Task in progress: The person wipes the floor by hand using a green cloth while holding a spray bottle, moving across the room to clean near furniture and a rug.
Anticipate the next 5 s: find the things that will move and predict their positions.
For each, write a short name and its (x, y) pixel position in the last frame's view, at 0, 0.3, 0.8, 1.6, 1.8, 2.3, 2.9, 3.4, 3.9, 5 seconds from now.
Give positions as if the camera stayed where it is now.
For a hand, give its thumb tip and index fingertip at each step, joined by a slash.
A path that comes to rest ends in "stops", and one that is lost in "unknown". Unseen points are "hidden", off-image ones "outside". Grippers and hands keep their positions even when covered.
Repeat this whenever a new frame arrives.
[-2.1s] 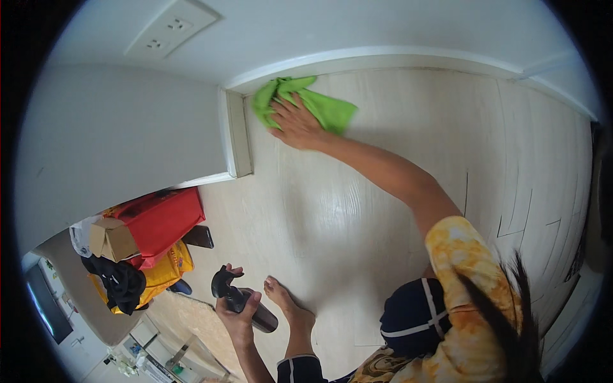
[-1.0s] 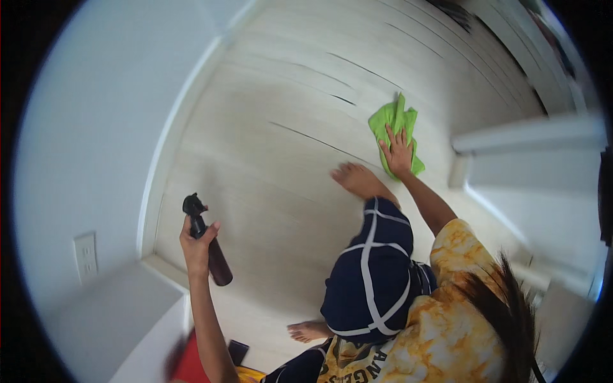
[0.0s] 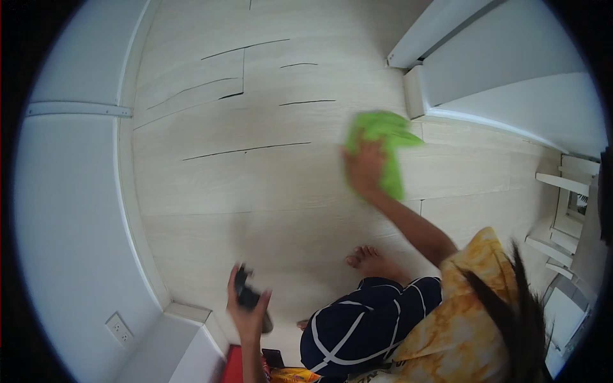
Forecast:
green cloth: (378, 148) (236, 208) (371, 63) (239, 282) (251, 251) (359, 195) (289, 323) (375, 336) (303, 330) (393, 339)
dark spray bottle: (252, 299) (230, 347) (201, 336) outside outside outside outside outside outside (438, 378)
left hand: (268, 293)/(234, 266) (229, 343)/(201, 332) (221, 337)/(202, 330) outside outside outside outside outside outside (429, 378)/outside
right hand: (336, 153)/(354, 130) (234, 237)/(222, 230) (355, 91)/(360, 66) (251, 302)/(235, 295) (259, 268)/(242, 264) (348, 217)/(343, 192) (313, 319)/(298, 329) (393, 334)/(386, 342) (315, 330)/(302, 335) (407, 342)/(398, 346)

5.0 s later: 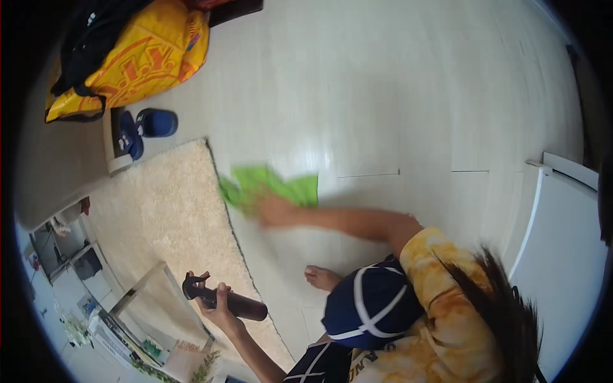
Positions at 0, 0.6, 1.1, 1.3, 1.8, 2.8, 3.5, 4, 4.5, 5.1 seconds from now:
green cloth: (266, 190) (258, 114) (377, 72) (390, 105) (446, 73) (424, 315) (373, 147) (465, 292) (478, 259) (406, 338)
dark spray bottle: (226, 300) (236, 362) (241, 382) (219, 376) (163, 257) (460, 235) hidden hidden hidden hidden
left hand: (224, 283)/(194, 274) (217, 353)/(197, 351) (219, 373)/(207, 370) (199, 366)/(185, 361) (152, 227)/(124, 202) (462, 251)/(478, 231) (465, 302)/(481, 251) (485, 249)/(495, 195) (502, 240)/(510, 210) (523, 223)/(533, 186)
right hand: (265, 215)/(254, 203) (243, 144)/(232, 125) (361, 95)/(353, 75) (381, 128)/(380, 109) (421, 71)/(429, 55) (431, 307)/(436, 314) (359, 155)/(367, 134) (465, 282)/(474, 282) (470, 259)/(481, 253) (412, 332)/(414, 340)

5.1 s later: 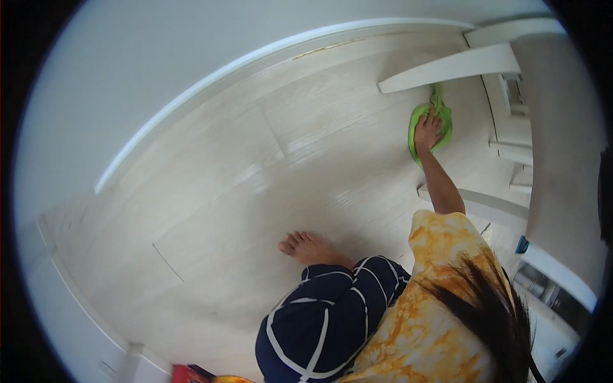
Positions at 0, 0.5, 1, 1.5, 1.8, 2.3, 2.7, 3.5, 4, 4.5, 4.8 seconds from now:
green cloth: (430, 126) (197, 159) (303, 324) (231, 352) (287, 318) (254, 302) (420, 250) (375, 210) (402, 250) (487, 191) (487, 187)
dark spray bottle: hidden outside outside outside (288, 376) outside (291, 380) outside (437, 277) (455, 179) (455, 194)
left hand: (163, 363)/(151, 361) outside outside outside (292, 371)/(274, 363) (281, 381)/(260, 382) (291, 375)/(268, 373) (334, 377)/outside (441, 270)/(436, 251) (467, 167)/(456, 151) (461, 188)/(456, 178)
right hand: (419, 119)/(432, 109) (182, 179)/(169, 161) (320, 325)/(309, 334) (244, 362)/(233, 362) (290, 325)/(279, 318) (256, 316)/(252, 310) (405, 254)/(414, 242) (368, 228)/(363, 213) (400, 261)/(400, 247) (480, 187)/(489, 178) (482, 181)/(489, 173)

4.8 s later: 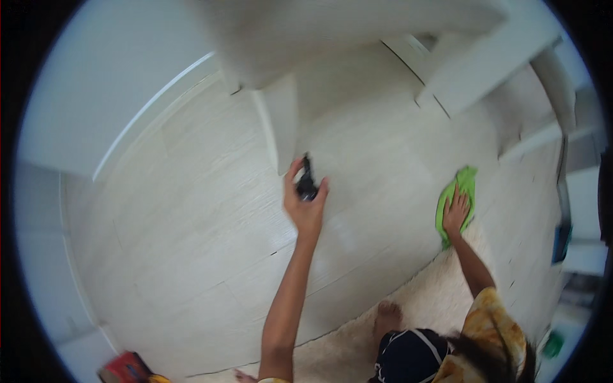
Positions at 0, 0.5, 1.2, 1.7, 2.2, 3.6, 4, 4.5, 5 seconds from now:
green cloth: (456, 204) (428, 192) (329, 120) (316, 83) (266, 76) (311, 154) (294, 117) (443, 179) (386, 242)
dark spray bottle: (306, 182) (206, 132) (184, 152) (180, 142) (178, 144) (188, 185) (224, 237) outside (221, 379)
left hand: (320, 176)/(290, 158) (224, 128)/(193, 114) (195, 147)/(169, 146) (194, 134)/(182, 136) (194, 133)/(178, 133) (199, 179)/(171, 178) (230, 222)/(223, 225) (234, 377)/(213, 374) (218, 371)/(194, 363)
right hand: (446, 197)/(456, 184) (419, 188)/(426, 170) (330, 130)/(318, 114) (317, 81)/(311, 69) (270, 75)/(263, 65) (323, 177)/(314, 157) (314, 131)/(313, 115) (428, 182)/(441, 168) (375, 258)/(376, 236)

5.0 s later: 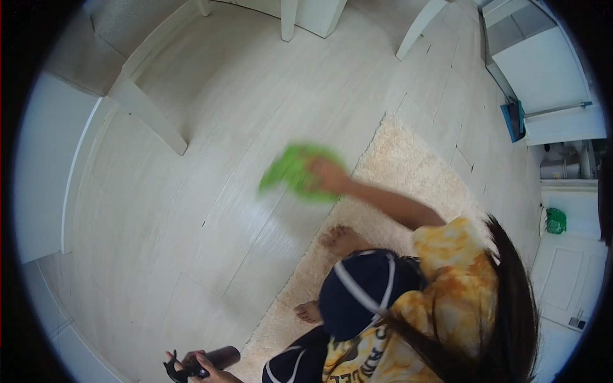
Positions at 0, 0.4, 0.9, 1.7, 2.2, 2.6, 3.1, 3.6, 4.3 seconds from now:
green cloth: (306, 172) (311, 160) (374, 57) (365, 63) (403, 115) (400, 87) (406, 84) (257, 183) (445, 129)
dark spray bottle: (203, 363) (208, 349) (239, 296) (315, 313) (341, 83) (369, 69) (352, 194) (399, 267) (390, 92)
left hand: (195, 355)/(176, 355) (192, 340)/(187, 342) (225, 276)/(224, 288) (301, 299)/(288, 314) (342, 82)/(318, 60) (371, 65)/(343, 38) (346, 179)/(312, 184) (388, 254)/(369, 280) (396, 85)/(371, 66)
right hand: (303, 192)/(295, 171) (318, 185)/(303, 165) (367, 72)/(370, 55) (363, 73)/(359, 59) (410, 123)/(400, 112) (394, 93)/(397, 86) (419, 90)/(420, 81) (273, 199)/(260, 187) (447, 146)/(443, 134)

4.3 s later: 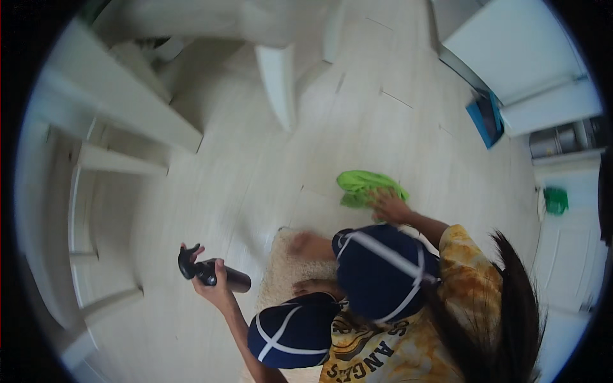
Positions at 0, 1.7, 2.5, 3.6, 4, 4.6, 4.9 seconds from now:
green cloth: (370, 189) (409, 106) (222, 93) (268, 47) (341, 74) (385, 65) (320, 192)
dark spray bottle: (215, 272) (311, 117) (306, 281) (341, 269) (348, 293) (425, 282) (437, 254)
left hand: (221, 257)/(193, 248) (326, 109)/(294, 95) (291, 277)/(279, 306) (326, 266)/(319, 301) (338, 276)/(314, 298) (425, 265)/(398, 282) (435, 239)/(409, 255)
right hand: (374, 211)/(368, 195) (391, 104)/(399, 92) (217, 112)/(208, 110) (268, 52)/(264, 41) (335, 86)/(325, 73) (368, 71)/(368, 53) (337, 223)/(308, 213)

